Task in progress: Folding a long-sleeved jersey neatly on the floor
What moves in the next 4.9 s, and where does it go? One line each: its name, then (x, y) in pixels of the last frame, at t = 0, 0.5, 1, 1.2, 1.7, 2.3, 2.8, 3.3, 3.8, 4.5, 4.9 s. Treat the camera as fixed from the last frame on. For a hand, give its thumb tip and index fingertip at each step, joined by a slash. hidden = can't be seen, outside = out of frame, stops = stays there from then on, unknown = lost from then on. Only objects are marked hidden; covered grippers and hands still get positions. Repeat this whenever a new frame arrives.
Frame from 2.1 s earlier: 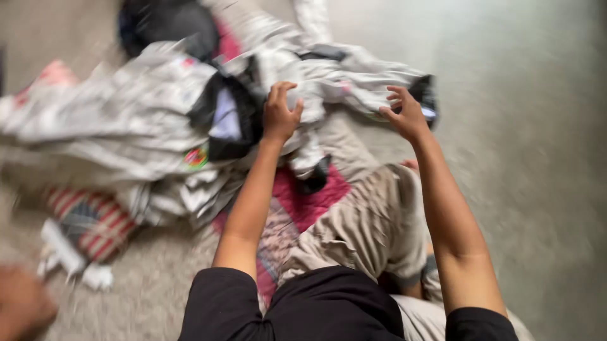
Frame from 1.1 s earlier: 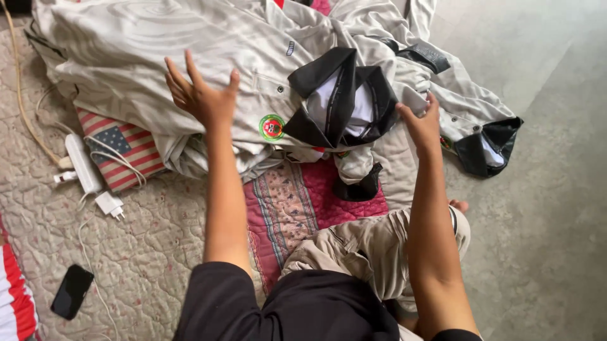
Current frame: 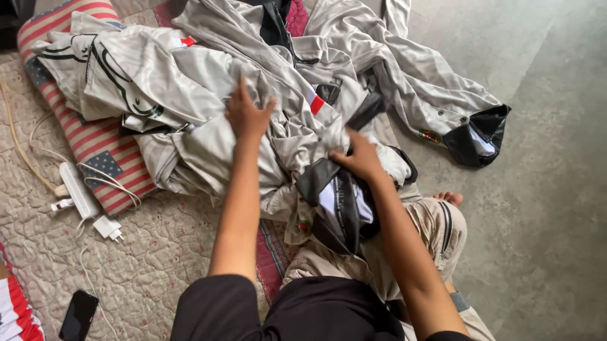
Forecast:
light grey long-sleeved jersey with black collar and KARTIKA 05 print: (275, 147) (278, 140) (298, 127) (313, 129) (299, 142) (330, 140) (296, 109) (438, 149) outside outside (597, 337)
bunch of light grey jerseys with black collars: (204, 123) (209, 119) (214, 112) (214, 119) (221, 116) (227, 120) (317, 124) stops
left hand: (273, 100)/(242, 78) (295, 137)/(296, 139) (290, 113)/(289, 110) (291, 101)/(287, 114) (350, 132)/(343, 135) (366, 188)/(371, 138) (314, 85)/(318, 67) (514, 139)/(507, 134) (542, 305)/(521, 287) (501, 239)/(527, 222) (481, 250)/(483, 237)
right hand: (327, 154)/(339, 131) (333, 137)/(337, 124) (340, 92)/(342, 101) (395, 54)/(386, 57) (360, 160)/(373, 115) (403, 122)/(416, 97) (371, 191)/(401, 125) (540, 189)/(541, 187) (539, 337)/(531, 325) (511, 309)/(535, 302) (507, 288)/(517, 298)

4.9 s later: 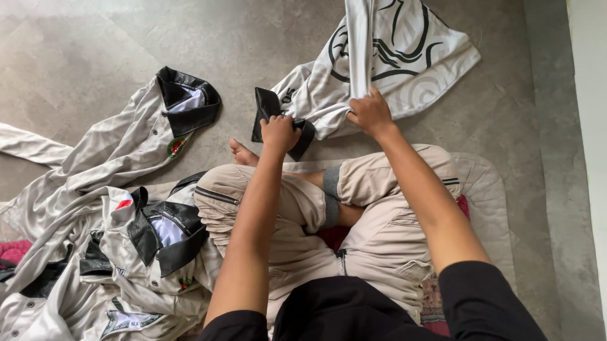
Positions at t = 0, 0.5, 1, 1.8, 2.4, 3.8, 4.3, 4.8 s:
light grey long-sleeved jersey with black collar and KARTIKA 05 print: (375, 68) (368, 83) (366, 88) (371, 95) (369, 88) (353, 121) (362, 124) (357, 108)
left hand: (299, 130)/(291, 123) (292, 122)/(285, 108) (294, 122)/(277, 122) (280, 108)/(271, 96) (300, 135)/(288, 138) (284, 103)/(286, 102) (317, 145)/(308, 140) (302, 136)/(298, 123)
right hand: (344, 114)/(356, 108) (354, 133)/(348, 109) (380, 123)/(393, 120) (345, 121)/(343, 116) (318, 96)/(321, 92) (366, 119)/(391, 110) (353, 132)/(351, 113) (348, 48)/(366, 34)

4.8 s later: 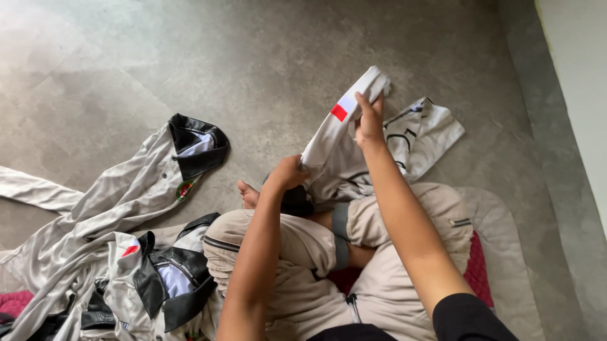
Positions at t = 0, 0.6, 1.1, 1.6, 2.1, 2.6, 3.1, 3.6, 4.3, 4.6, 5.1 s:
light grey long-sleeved jersey with black collar and KARTIKA 05 print: (365, 147) (320, 112) (317, 122) (325, 131) (328, 135) (329, 135) (327, 139) (328, 138) (324, 136) stops
left hand: (312, 174)/(307, 162) (248, 70)/(235, 53) (290, 163)/(275, 138) (287, 175)/(274, 157) (290, 174)/(275, 156) (287, 167)/(277, 157) (287, 169)/(276, 158) (286, 170)/(276, 158) (291, 172)/(273, 158) (300, 163)/(276, 158) (301, 159)/(294, 143)
right hand: (353, 93)/(370, 80) (348, 29)/(363, 13) (382, 134)/(390, 124) (392, 138)/(398, 130) (425, 130)/(444, 121) (453, 114)/(454, 116) (404, 140)/(408, 119) (387, 132)/(388, 135) (367, 163)/(367, 162) (387, 158)/(393, 158) (409, 130)/(431, 114)

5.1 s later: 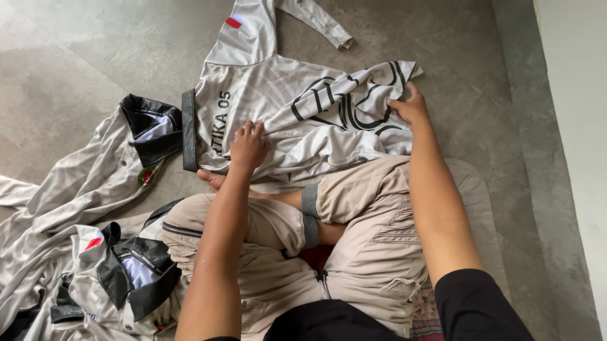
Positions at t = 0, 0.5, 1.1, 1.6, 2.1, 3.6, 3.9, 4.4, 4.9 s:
light grey long-sleeved jersey with black collar and KARTIKA 05 print: (294, 112) (291, 123) (296, 122) (300, 94) (301, 81) (291, 65) (292, 55) (297, 54) (296, 60)
left hand: (268, 142)/(261, 125) (264, 141)/(244, 133) (251, 119)/(244, 101) (258, 55)/(238, 39) (244, 35)/(221, 25) (232, 135)/(222, 133) (226, 125)/(210, 126) (221, 114)/(211, 116) (206, 122)/(207, 123)
right hand: (383, 104)/(407, 85) (391, 121)/(396, 125) (362, 102)/(376, 91) (361, 54)/(370, 37) (382, 51)/(398, 31) (282, 170)/(278, 157) (373, 117)/(378, 112) (404, 112)/(410, 116) (410, 106)/(416, 104)

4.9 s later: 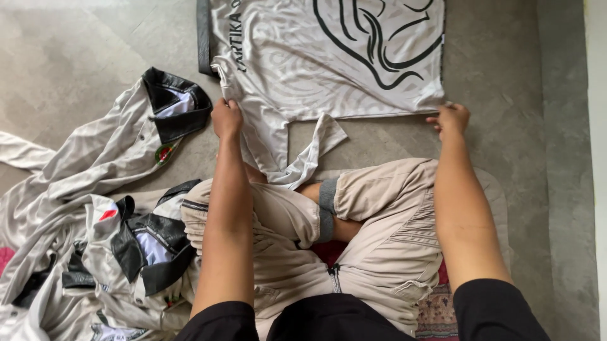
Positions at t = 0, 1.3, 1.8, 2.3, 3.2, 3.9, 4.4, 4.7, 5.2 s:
light grey long-sleeved jersey with black collar and KARTIKA 05 print: (327, 47) (330, 45) (331, 48) (331, 50) (331, 49) (335, 49) (341, 50) stops
left hand: (230, 102)/(230, 104) (287, 132)/(281, 119) (281, 130)/(273, 119) (276, 127)/(267, 119) (271, 119)/(260, 106) (310, 136)/(304, 115) (312, 138)/(307, 124) (312, 138)/(308, 125) (315, 144)/(307, 130)
right hand: (437, 106)/(442, 105) (457, 114)/(458, 113) (376, 134)/(376, 121) (379, 135)/(382, 124) (338, 134)/(336, 117) (447, 117)/(459, 118) (453, 124)/(458, 121) (441, 114)/(447, 101) (434, 122)/(443, 108)

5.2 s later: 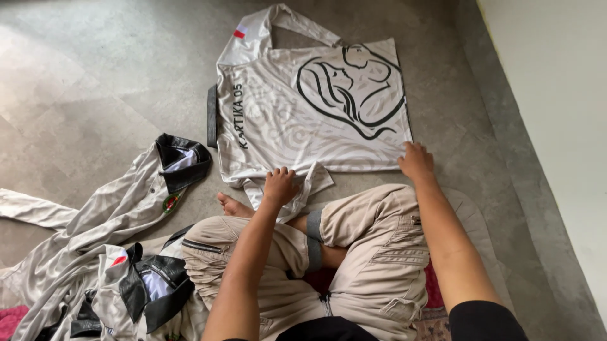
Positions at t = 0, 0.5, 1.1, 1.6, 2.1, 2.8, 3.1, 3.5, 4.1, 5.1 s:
light grey long-sleeved jersey with black collar and KARTIKA 05 print: (311, 111) (308, 110) (307, 106) (306, 94) (308, 100) (306, 102) (309, 99) (309, 100) (310, 104) (302, 112)
left hand: (299, 187)/(291, 176) (290, 159)/(285, 153) (265, 72)/(253, 61) (279, 105)/(270, 84) (272, 168)/(265, 152) (296, 177)/(292, 160) (297, 179)/(293, 159) (297, 178)/(291, 166) (296, 179)/(289, 169) (237, 169)/(229, 175)
right hand: (399, 158)/(404, 146) (390, 141)/(399, 131) (369, 64)/(380, 53) (351, 99)/(358, 81) (325, 167)/(328, 156) (399, 144)/(403, 139) (405, 150)/(418, 143) (406, 145)/(415, 145) (419, 153)/(430, 148) (257, 217)/(254, 214)

